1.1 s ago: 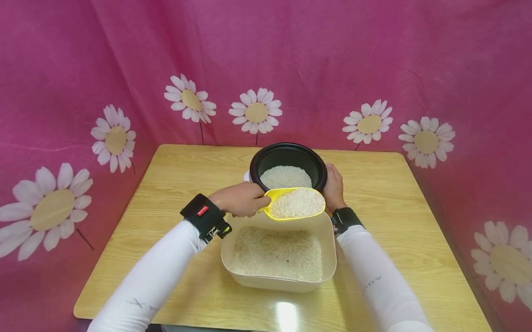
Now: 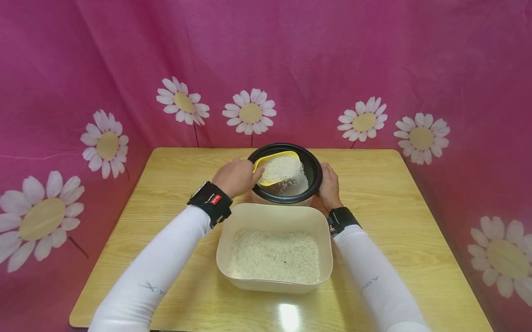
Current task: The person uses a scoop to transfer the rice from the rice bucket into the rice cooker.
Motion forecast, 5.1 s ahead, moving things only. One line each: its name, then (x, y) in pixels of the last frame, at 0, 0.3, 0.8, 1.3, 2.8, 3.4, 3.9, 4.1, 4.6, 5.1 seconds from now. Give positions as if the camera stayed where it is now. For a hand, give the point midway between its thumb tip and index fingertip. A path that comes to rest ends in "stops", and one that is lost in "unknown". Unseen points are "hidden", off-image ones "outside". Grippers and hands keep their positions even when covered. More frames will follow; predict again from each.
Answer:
yellow plastic rice scoop: (269, 170) (268, 168) (266, 164) (265, 156) (261, 157) (262, 166) (268, 180) (271, 190) (274, 212) (274, 226)
left hand: (259, 177) (258, 176) (258, 175) (259, 167) (253, 162) (251, 173) (256, 186) (258, 193) (266, 214) (268, 225)

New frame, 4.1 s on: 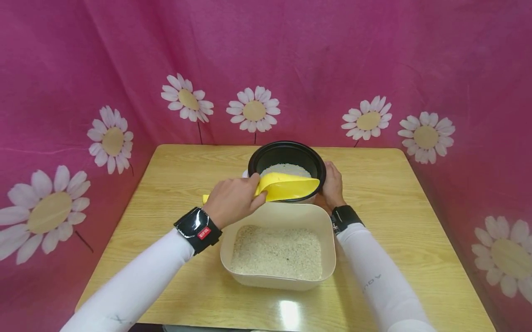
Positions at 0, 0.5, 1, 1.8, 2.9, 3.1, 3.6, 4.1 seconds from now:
yellow plastic rice scoop: (275, 187) (278, 210) (278, 224) (265, 227) (252, 234) (253, 234) (252, 237) (251, 248)
left hand: (262, 190) (270, 212) (272, 223) (258, 220) (251, 228) (252, 228) (252, 233) (250, 244)

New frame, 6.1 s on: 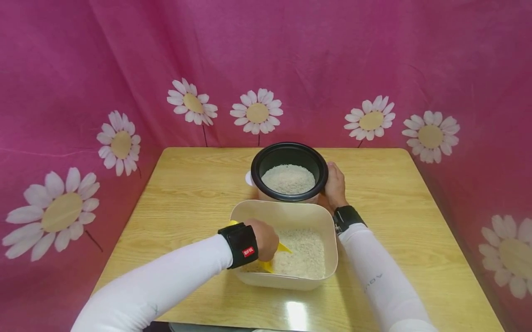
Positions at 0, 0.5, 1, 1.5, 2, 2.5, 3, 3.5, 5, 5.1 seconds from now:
yellow plastic rice scoop: hidden (271, 253) (271, 253) (273, 253) (277, 252) (282, 249) (283, 247) (286, 243) (288, 234) (289, 232)

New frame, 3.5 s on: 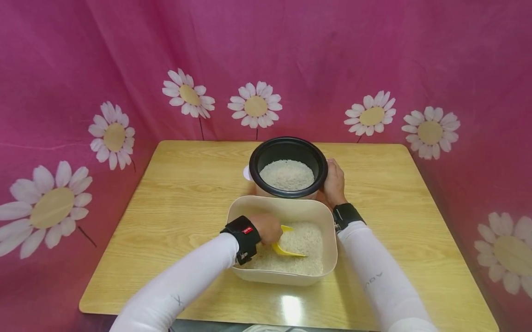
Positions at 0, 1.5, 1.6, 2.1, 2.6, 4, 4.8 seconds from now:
yellow plastic rice scoop: (284, 240) (287, 231) (287, 229) (287, 226) (286, 224) (275, 213) (276, 181)
left hand: (273, 233) (277, 226) (277, 225) (274, 223) (272, 221) (263, 213) (262, 188)

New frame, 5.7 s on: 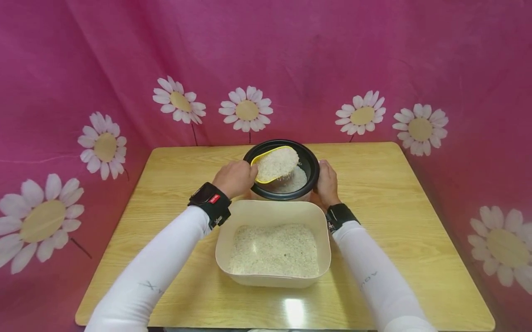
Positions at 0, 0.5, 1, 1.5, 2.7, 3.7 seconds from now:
yellow plastic rice scoop: (267, 166) (265, 163) (262, 158) (261, 155) (264, 154) (279, 196)
left hand: (256, 175) (255, 171) (253, 165) (253, 162) (258, 160) (270, 200)

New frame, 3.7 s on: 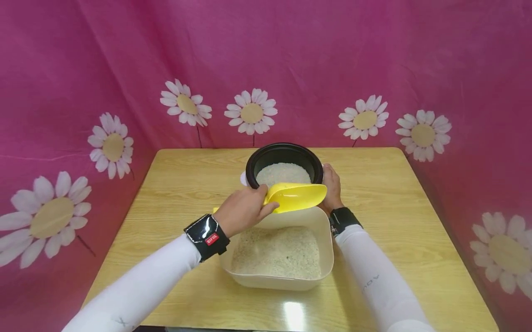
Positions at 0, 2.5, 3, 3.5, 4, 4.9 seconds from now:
yellow plastic rice scoop: (283, 197) hidden hidden hidden (279, 239) (279, 240)

